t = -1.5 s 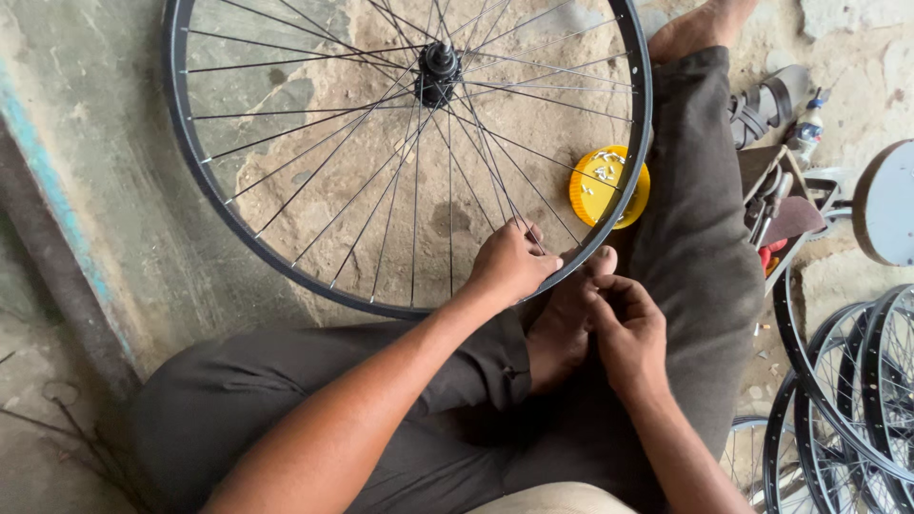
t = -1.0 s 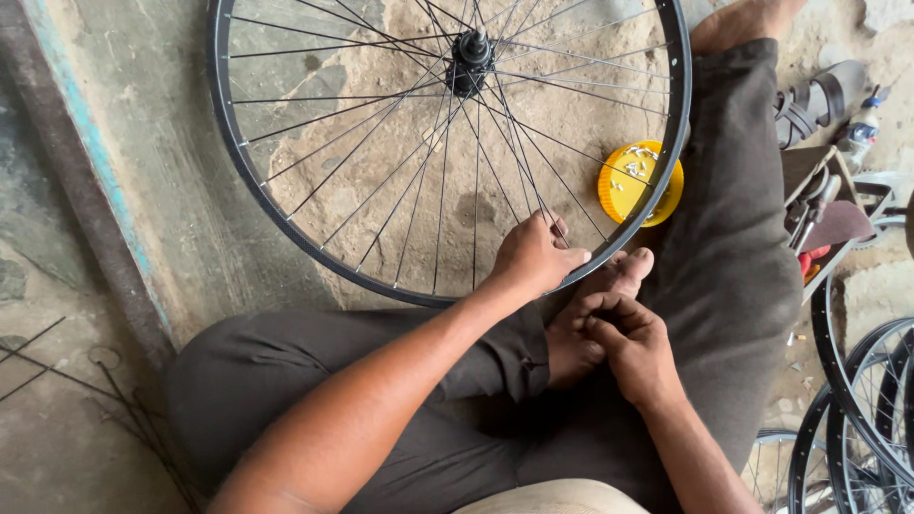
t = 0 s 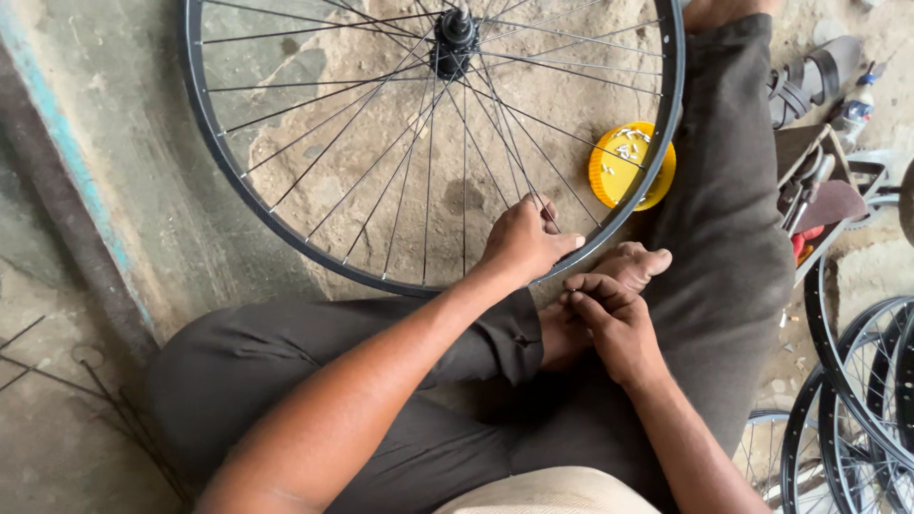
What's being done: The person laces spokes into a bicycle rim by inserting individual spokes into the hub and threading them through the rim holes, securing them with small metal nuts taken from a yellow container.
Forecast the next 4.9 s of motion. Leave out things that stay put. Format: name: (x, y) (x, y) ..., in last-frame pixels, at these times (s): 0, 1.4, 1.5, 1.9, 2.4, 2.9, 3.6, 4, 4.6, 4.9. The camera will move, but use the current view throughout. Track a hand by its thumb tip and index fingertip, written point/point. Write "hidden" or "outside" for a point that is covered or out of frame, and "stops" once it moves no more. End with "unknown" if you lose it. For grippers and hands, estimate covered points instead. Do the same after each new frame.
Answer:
black spoked bicycle wheel: (454, 44) (462, 62) (461, 66) (463, 70) (462, 64) (462, 63) (460, 58) (461, 52) (464, 46) (465, 43)
small metal spoke nut: (567, 294) (558, 298) (565, 288) (559, 272) (554, 273) (555, 273) hidden hidden hidden hidden
left hand: (576, 244)/(547, 222) (561, 226)/(546, 219) (560, 228)/(548, 214) (559, 230)/(545, 211) (559, 229)/(546, 212) (557, 231)/(545, 211) (563, 239)/(541, 212) (542, 240)/(528, 223) (526, 255)/(526, 249) (542, 248)/(520, 255)
right hand: (576, 296)/(566, 288) (563, 299)/(558, 291) (569, 294)/(566, 285) (566, 269)/(574, 268) (559, 271)/(566, 272) (561, 273)/(568, 273) (549, 265)/(553, 264) (545, 266)/(548, 264) (540, 267)/(543, 266) (537, 267)/(540, 268)

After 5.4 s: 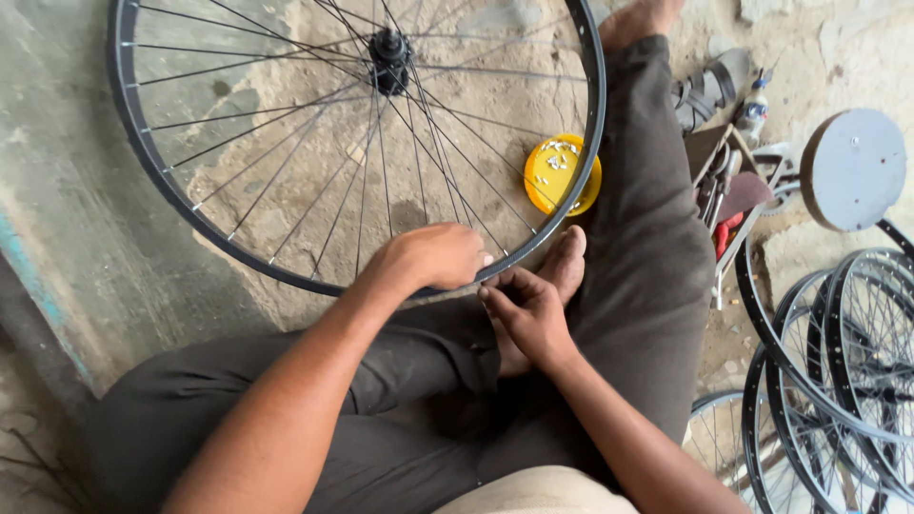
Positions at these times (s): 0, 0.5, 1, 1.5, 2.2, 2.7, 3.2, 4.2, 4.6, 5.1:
black spoked bicycle wheel: (390, 61) (395, 59) (378, 65) (374, 76) (389, 79) (375, 72) (368, 75) (279, 74) (275, 65) (275, 73)
left hand: (486, 263)/(464, 271) (487, 261)/(468, 265) (439, 258)/(418, 258) (433, 141)/(431, 164) (392, 153)/(400, 172) (449, 228)/(459, 216) (447, 249)/(452, 243) (466, 195)/(454, 189) stops
right hand: (483, 292)/(486, 290) (549, 282)/(550, 264) (524, 265)/(519, 239) (393, 334)/(396, 311) (419, 249)/(409, 245) (592, 180)/(592, 173) (571, 178)/(578, 172) (552, 169)/(548, 157) (499, 220)/(500, 214) (483, 213)/(493, 204)

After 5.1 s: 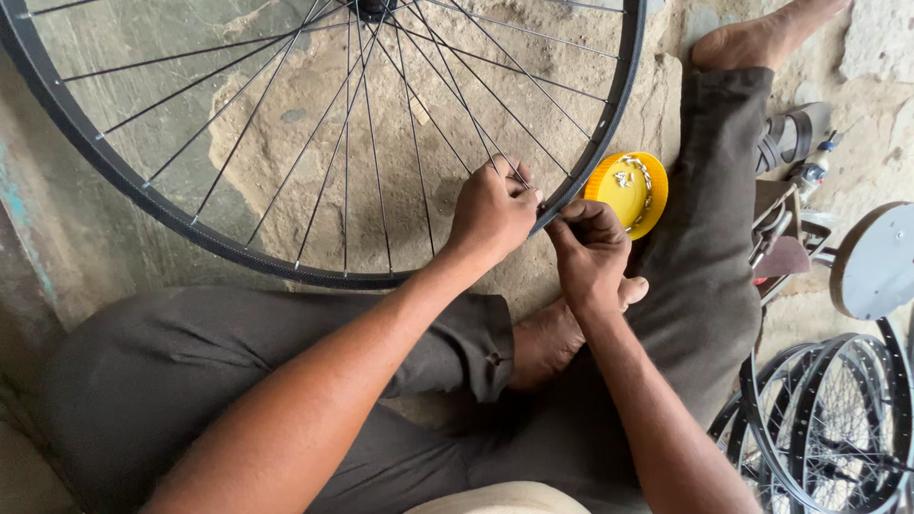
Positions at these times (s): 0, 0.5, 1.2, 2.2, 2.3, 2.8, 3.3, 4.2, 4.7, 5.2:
black spoked bicycle wheel: (371, 7) outside outside outside outside outside outside outside outside outside
small metal spoke nut: hidden hidden hidden hidden hidden hidden hidden (558, 208) (567, 226) (527, 239)
left hand: (537, 192)/(526, 180) (547, 196)/(523, 181) (549, 199)/(525, 179) (554, 196)/(533, 178) (551, 199)/(531, 183) (559, 199)/(537, 177) (560, 201)/(535, 182) (550, 208)/(504, 182) (524, 193)/(515, 197) (519, 189)/(513, 187)
right hand: (551, 217)/(565, 210) (550, 217)/(568, 209) (551, 217)/(572, 209) (662, 192)/(667, 177) (644, 189)/(654, 174) (639, 187)/(641, 180) (634, 194)/(640, 188) (563, 228)/(548, 212) (579, 234)/(569, 224) (531, 233)/(540, 231)

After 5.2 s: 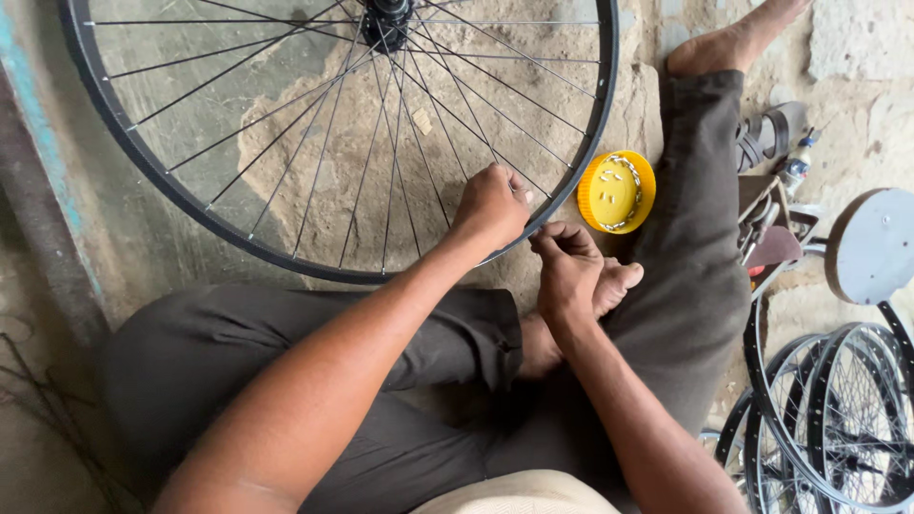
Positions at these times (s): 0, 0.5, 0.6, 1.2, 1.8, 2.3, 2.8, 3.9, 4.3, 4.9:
black spoked bicycle wheel: (386, 23) (384, 22) (382, 21) (393, 12) (392, 8) (388, 6) (393, 8) (392, 8) (411, 3) (692, 16)
left hand: (524, 191)/(517, 189) (523, 192)/(514, 191) (523, 192)/(513, 191) (518, 201)/(504, 177) (516, 217)/(509, 216) (520, 219)/(506, 221) (519, 224)/(508, 226) (525, 218)/(509, 221) (560, 194)/(530, 213) (567, 178)/(557, 177)
right hand: (538, 231)/(545, 229) (533, 233)/(538, 236) (533, 234)/(537, 237) (527, 227)/(528, 220) (529, 227)/(530, 222) (529, 231)/(530, 226) (527, 233)/(527, 229) (561, 218)/(559, 218) (629, 159)/(588, 163) outside/(807, 32)

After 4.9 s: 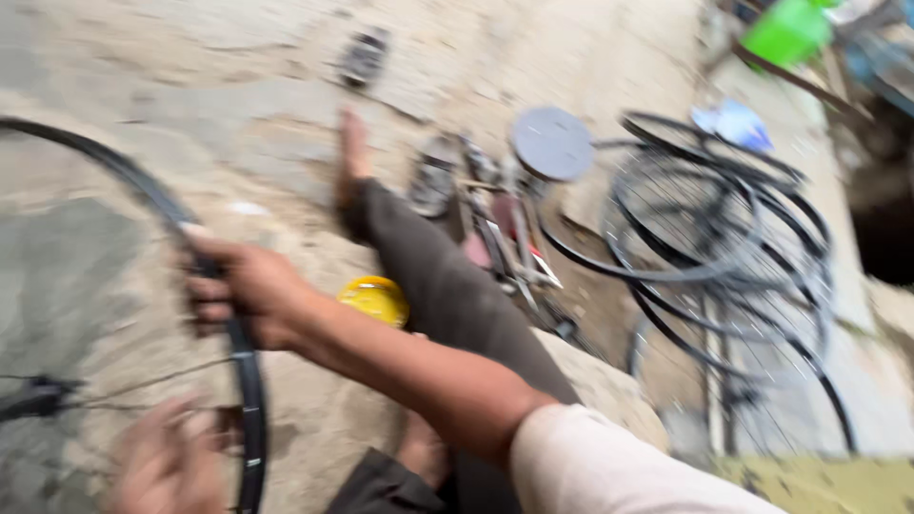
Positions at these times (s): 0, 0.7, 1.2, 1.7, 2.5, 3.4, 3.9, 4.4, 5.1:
black spoked bicycle wheel: (40, 395) (684, 93) (715, 127) stops
bare black bicycle rim: (650, 210) (650, 210) (650, 210) (666, 170) (721, 139) (358, 308) outside outside outside
left hand: (218, 413)/(225, 410) (449, 365)/(450, 370) (380, 392)/(380, 394) (300, 427)/(296, 423) (260, 465)/(259, 457) (332, 458)/(329, 450) (335, 485)/(328, 484) unknown
right hand: (192, 235)/(193, 267) (676, 104)/(688, 107) (638, 210)/(646, 202) (683, 231)/(694, 231) (722, 142)/(732, 132) unknown

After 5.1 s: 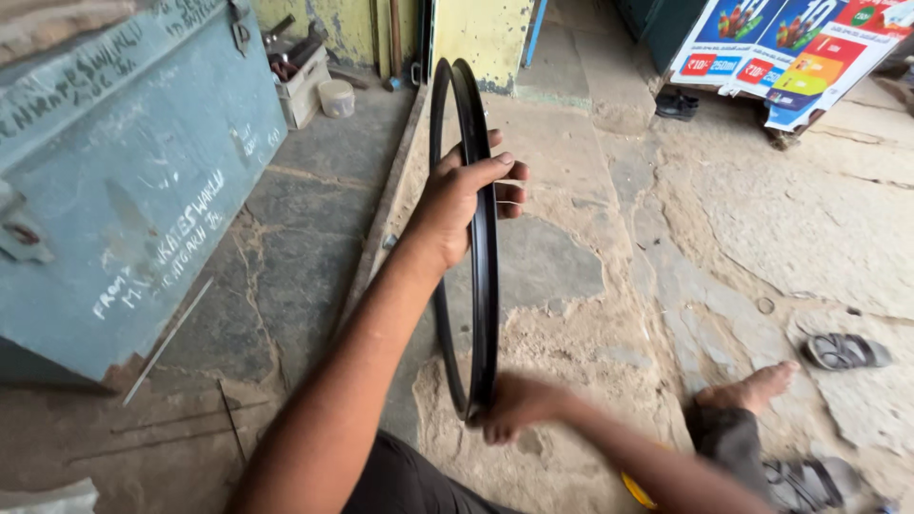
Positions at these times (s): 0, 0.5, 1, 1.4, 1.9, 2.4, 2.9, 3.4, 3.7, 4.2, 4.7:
bare black bicycle rim: (466, 240) (459, 268) (469, 296) (508, 348) (645, 426) stops
left hand: (503, 157)/(501, 139) (504, 199)/(513, 173) (449, 189)/(478, 169) (414, 353)/(413, 359) (603, 476)/(605, 471) outside outside outside outside (731, 502)/outside (734, 501)/outside
right hand: (505, 349)/(502, 347) (597, 294)/(581, 291) (493, 436)/(502, 411) (601, 447)/(602, 431) (773, 512)/(782, 502) outside outside outside outside outside outside

